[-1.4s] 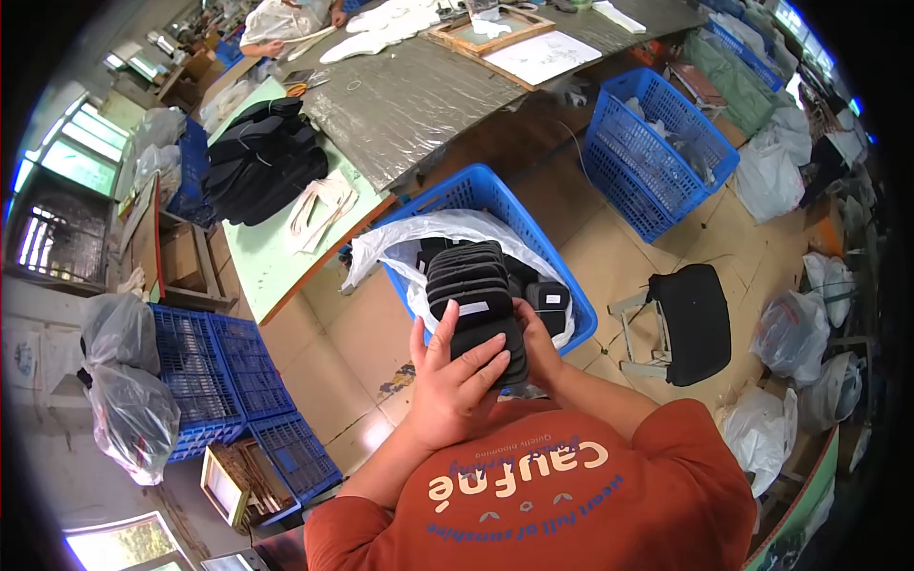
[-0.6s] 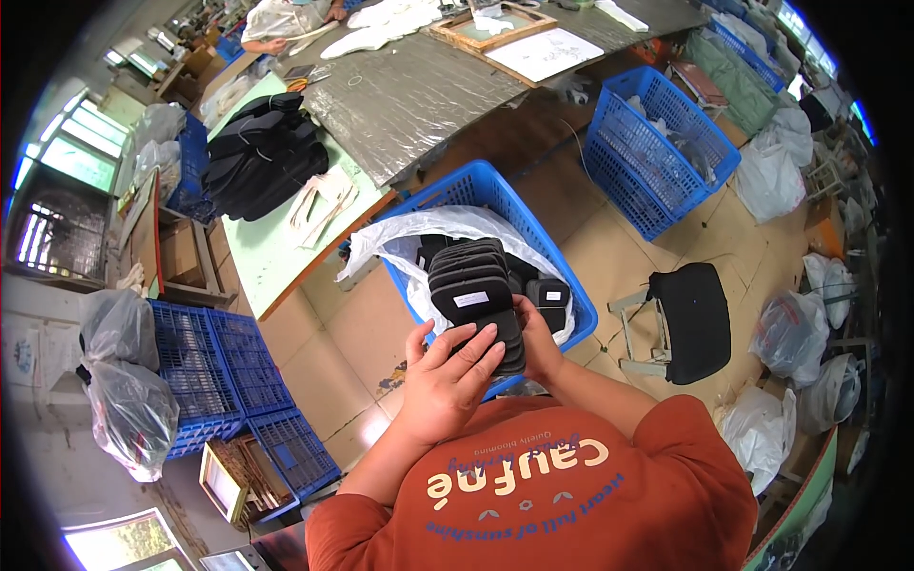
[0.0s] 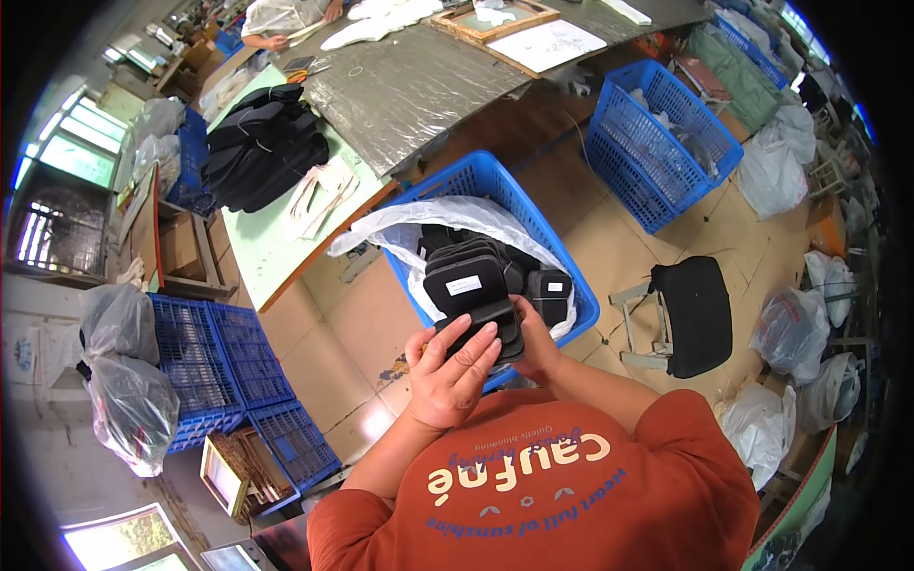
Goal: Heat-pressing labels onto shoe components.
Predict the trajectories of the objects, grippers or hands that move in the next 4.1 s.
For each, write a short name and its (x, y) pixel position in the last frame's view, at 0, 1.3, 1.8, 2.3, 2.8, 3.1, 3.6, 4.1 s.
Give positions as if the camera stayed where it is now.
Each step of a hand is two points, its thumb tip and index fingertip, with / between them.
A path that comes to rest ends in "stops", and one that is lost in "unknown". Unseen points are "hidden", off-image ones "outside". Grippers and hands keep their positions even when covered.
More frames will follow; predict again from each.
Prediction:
tied bundle of black shoe pieces: (473, 295) (441, 299) (479, 304) (466, 314) (466, 314) (466, 314) hidden hidden
tied bundle of black shoe pieces: hidden hidden hidden (445, 246) (451, 248) (443, 248) (487, 265) (500, 273)
left hand: (478, 359)/(493, 347) (436, 348)/(448, 338) (447, 242)/(447, 235) (473, 207)/(473, 205) (468, 217)/(469, 216) (437, 234)/(441, 230) (396, 239)/(430, 202) (510, 345)/(498, 267)
right hand: (490, 322)/(492, 299) (459, 329)/(464, 308) (484, 312)/(495, 301) (478, 264)/(492, 242) (480, 244)/(495, 231) (484, 257)/(504, 235) (496, 310)/(523, 248) (513, 299)/(535, 263)

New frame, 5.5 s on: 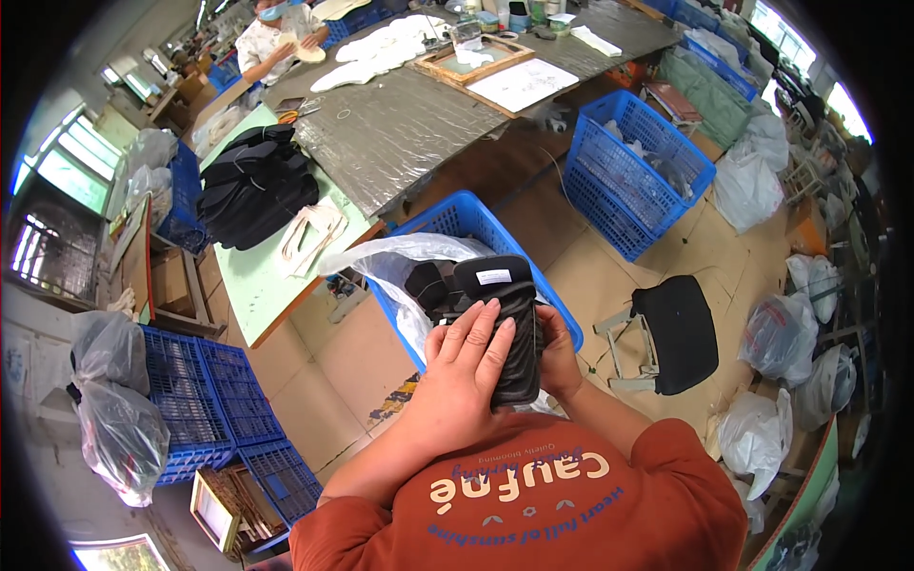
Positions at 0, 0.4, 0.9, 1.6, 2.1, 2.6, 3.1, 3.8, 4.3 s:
tied bundle of black shoe pieces: (501, 325) (502, 314) (501, 310) (498, 302) (499, 299) (500, 296) stops
left hand: (505, 401)/(509, 325) (499, 386)/(510, 328) (493, 372)/(504, 329) (494, 364)/(509, 331) (498, 357)/(514, 329) (503, 354)/(521, 328) (514, 354)/(529, 330) (507, 357)/(525, 325) (513, 359)/(526, 336)

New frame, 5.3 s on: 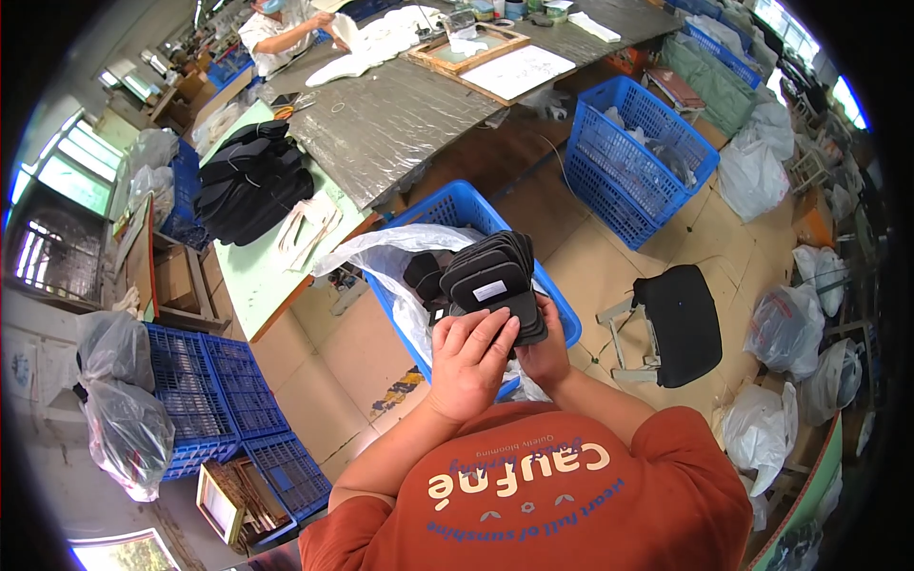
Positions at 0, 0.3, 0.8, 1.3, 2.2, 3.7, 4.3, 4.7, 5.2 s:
tied bundle of black shoe pieces: (494, 285) (490, 286) (480, 287) (455, 295) (450, 327) (465, 362) (465, 362) hidden hidden
tied bundle of black shoe pieces: hidden hidden hidden hidden hidden hidden (462, 289) (461, 304) (497, 291)
white plastic liner bag: (397, 243) (397, 243) (397, 243) (397, 243) (419, 237) (478, 218) (402, 244) stops
left hand: (500, 354)/(514, 324) (494, 348)/(509, 326) (479, 343)/(495, 325) (450, 338)/(464, 323) (417, 274)/(419, 265) (488, 269)/(494, 262) (443, 299)/(443, 268) (429, 318)/(432, 255) (495, 371)/(491, 298)
right hand: (515, 320)/(526, 295) (510, 320)/(522, 296) (498, 324)/(512, 301) (473, 323)/(486, 300) (451, 318)/(471, 309) (486, 255)/(497, 253) (475, 316)/(496, 279) (477, 351)/(493, 283) (509, 327)/(534, 276)

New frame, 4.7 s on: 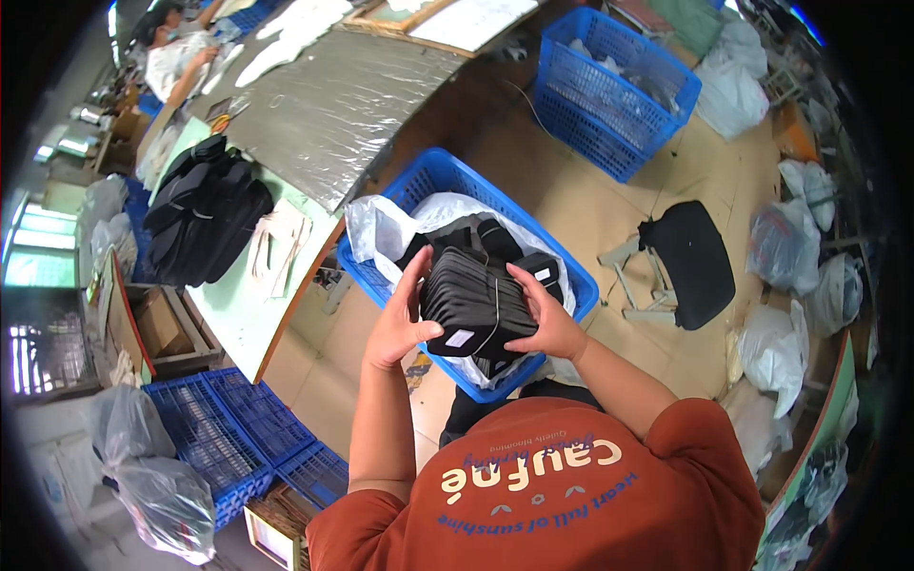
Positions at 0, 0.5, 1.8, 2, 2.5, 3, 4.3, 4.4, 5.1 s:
tied bundle of black shoe pieces: (477, 304) (526, 298) (545, 298) (545, 294) (538, 294) (518, 301) (398, 370) (391, 374) (418, 353)
left hand: (449, 337)/(431, 253) (538, 386)/(536, 332) (551, 398)/(578, 369) (546, 397)/(576, 369) (541, 387)/(571, 364) (531, 386)/(560, 368) (428, 448)/(423, 433) (420, 448)/(412, 433) (460, 418)/(464, 413)
right hand: (505, 351)/(504, 269) (540, 328)/(560, 265) (548, 337)/(568, 277) (549, 333)/(568, 274) (546, 335)/(563, 274) (540, 333)/(547, 280) (440, 383)/(438, 334) (431, 387)/(430, 338) (460, 361)/(449, 320)

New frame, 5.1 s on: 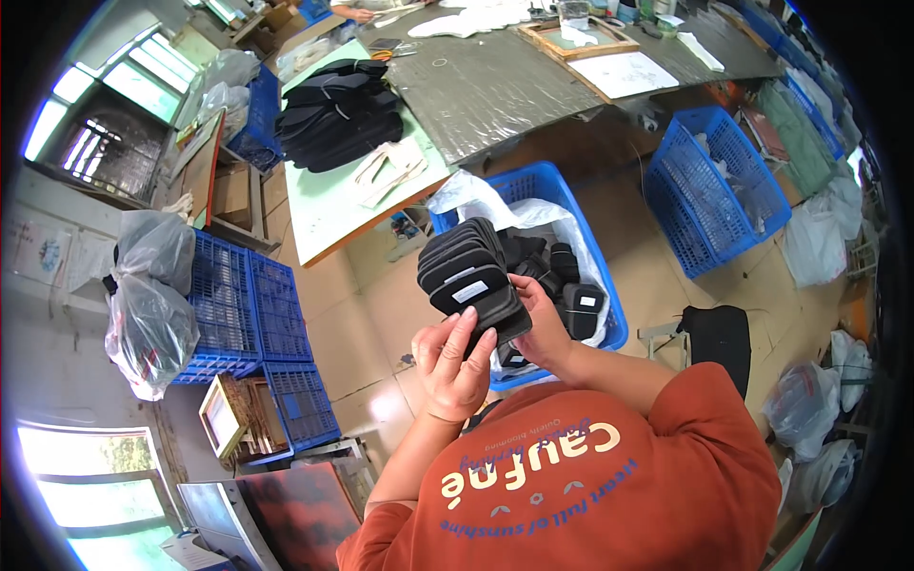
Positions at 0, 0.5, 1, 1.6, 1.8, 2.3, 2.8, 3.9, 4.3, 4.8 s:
tied bundle of black shoe pieces: (473, 280) (502, 282) (473, 310) (483, 317) (512, 300) hidden hidden hidden hidden hidden
left hand: (479, 344)/(489, 333) (524, 344)/(535, 333) (492, 365)/(496, 349) (473, 357)/(456, 335) (471, 397)/(454, 378) (527, 492)/(517, 486) outside outside outside outside
right hand: (499, 309)/(504, 278) (529, 302)/(525, 276) (506, 338)/(499, 303) (506, 326)/(498, 316) (521, 305)/(517, 304) (554, 246)/(560, 225) (516, 292)/(514, 277) outside outside outside

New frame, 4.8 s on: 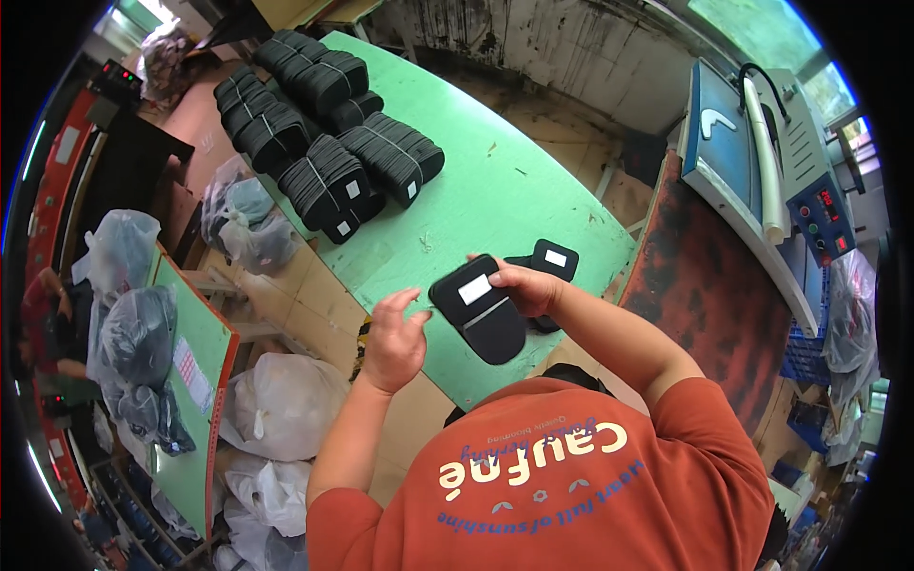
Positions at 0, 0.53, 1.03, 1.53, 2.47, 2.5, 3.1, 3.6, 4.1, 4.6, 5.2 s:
stack of black labelled shoe pieces: (477, 307) (498, 271) (459, 305) (595, 315) (735, 402) (736, 402) (735, 416) (758, 410) (757, 413) (758, 413) (764, 414)
single black labelled shoe piece: hidden hidden hidden hidden hidden hidden (745, 419) (777, 330) (774, 337) (774, 337) (764, 330)
left hand: (426, 325)/(429, 314) (467, 358)/(468, 353) (441, 288)/(448, 290) (581, 319)/(574, 282) (719, 386)/(725, 375) (720, 387)/(727, 376) (727, 397)/(729, 394) (756, 298)/(754, 293) (747, 299)/(747, 290) (714, 261)/(704, 235) (752, 323)/(754, 305)
right hand: (490, 282)/(462, 266) (510, 253)/(499, 245) (468, 288)/(491, 278) (599, 336)/(628, 284) (733, 415)/(725, 381) (732, 416)/(725, 383) (733, 422)/(721, 395) (751, 420)/(745, 391) (748, 423)/(745, 396) (751, 423)/(745, 397) (758, 424)/(752, 398)

